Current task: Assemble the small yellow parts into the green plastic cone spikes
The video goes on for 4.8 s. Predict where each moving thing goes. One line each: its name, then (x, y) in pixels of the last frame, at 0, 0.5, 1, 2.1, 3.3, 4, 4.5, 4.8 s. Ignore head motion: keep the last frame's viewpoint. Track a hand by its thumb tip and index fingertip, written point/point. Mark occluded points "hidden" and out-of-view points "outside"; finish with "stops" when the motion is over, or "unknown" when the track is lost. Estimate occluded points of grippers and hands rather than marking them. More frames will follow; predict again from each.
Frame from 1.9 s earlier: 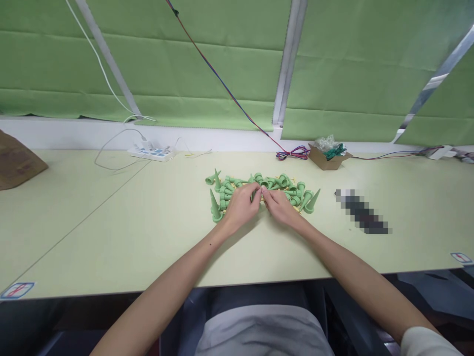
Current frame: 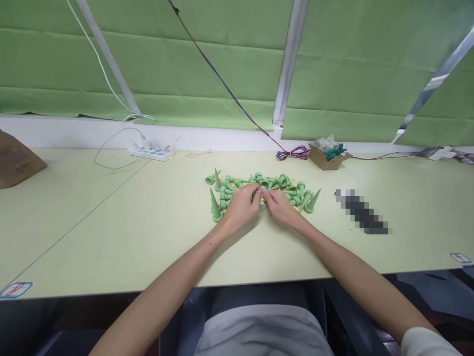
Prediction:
left hand: (259, 191)/(258, 201) (261, 192)/(258, 201) (261, 192)/(259, 202) (260, 181)/(267, 179) (258, 187)/(261, 179) (243, 185)/(245, 186) (203, 172)/(205, 175) (206, 176)/(209, 178)
right hand: (261, 188)/(269, 205) (261, 187)/(272, 204) (260, 188)/(272, 205) (256, 203)/(265, 204) (259, 190)/(262, 196) (262, 185)/(259, 198) (259, 189)/(259, 204) (257, 190)/(259, 207)

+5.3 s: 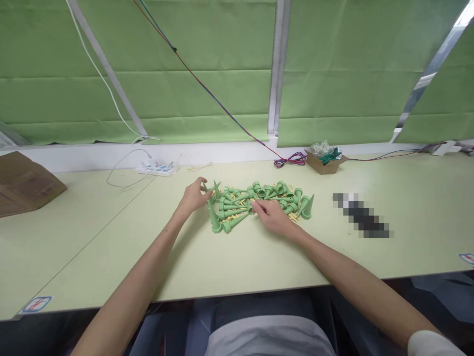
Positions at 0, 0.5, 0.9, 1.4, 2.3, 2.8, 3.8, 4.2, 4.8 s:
green plastic cone spike: hidden hidden hidden hidden hidden hidden (261, 198) (260, 194) (255, 186)
left hand: (214, 191)/(209, 182) (218, 199)/(215, 189) (220, 200)/(218, 190) (227, 181)/(225, 182) (241, 201)/(245, 195) (255, 201)/(250, 205) (262, 206)/(260, 207) (262, 204)/(263, 202) (260, 191)/(259, 196)
right hand: (253, 202)/(259, 216) (252, 204)/(261, 217) (252, 204)/(262, 217) (252, 206)/(264, 216) (253, 209)/(263, 218) (262, 199)/(262, 205) (260, 195)/(263, 206) (260, 195)/(261, 198) (259, 198)/(259, 196)

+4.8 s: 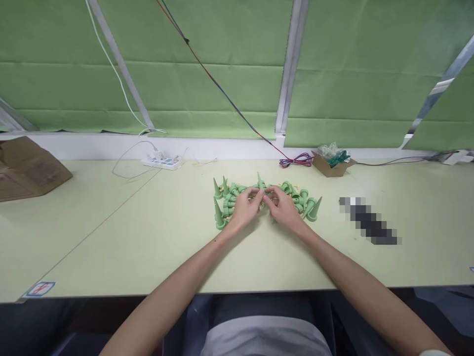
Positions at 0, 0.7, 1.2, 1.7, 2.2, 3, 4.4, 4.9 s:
green plastic cone spike: (261, 185) (256, 190) (255, 191) (256, 199) (259, 207) hidden hidden hidden
left hand: (265, 190)/(264, 195) (261, 197)/(257, 196) (261, 196)/(256, 194) (261, 206)/(255, 191) (261, 215)/(261, 201) (259, 211)/(264, 213) (265, 203)/(265, 206) (267, 198)/(268, 202)
right hand: (264, 197)/(263, 195) (261, 208)/(259, 196) (267, 206)/(258, 198) (266, 207)/(258, 199) (269, 210)/(259, 200) (267, 210)/(259, 203) (268, 194)/(265, 195) (268, 191)/(268, 195)

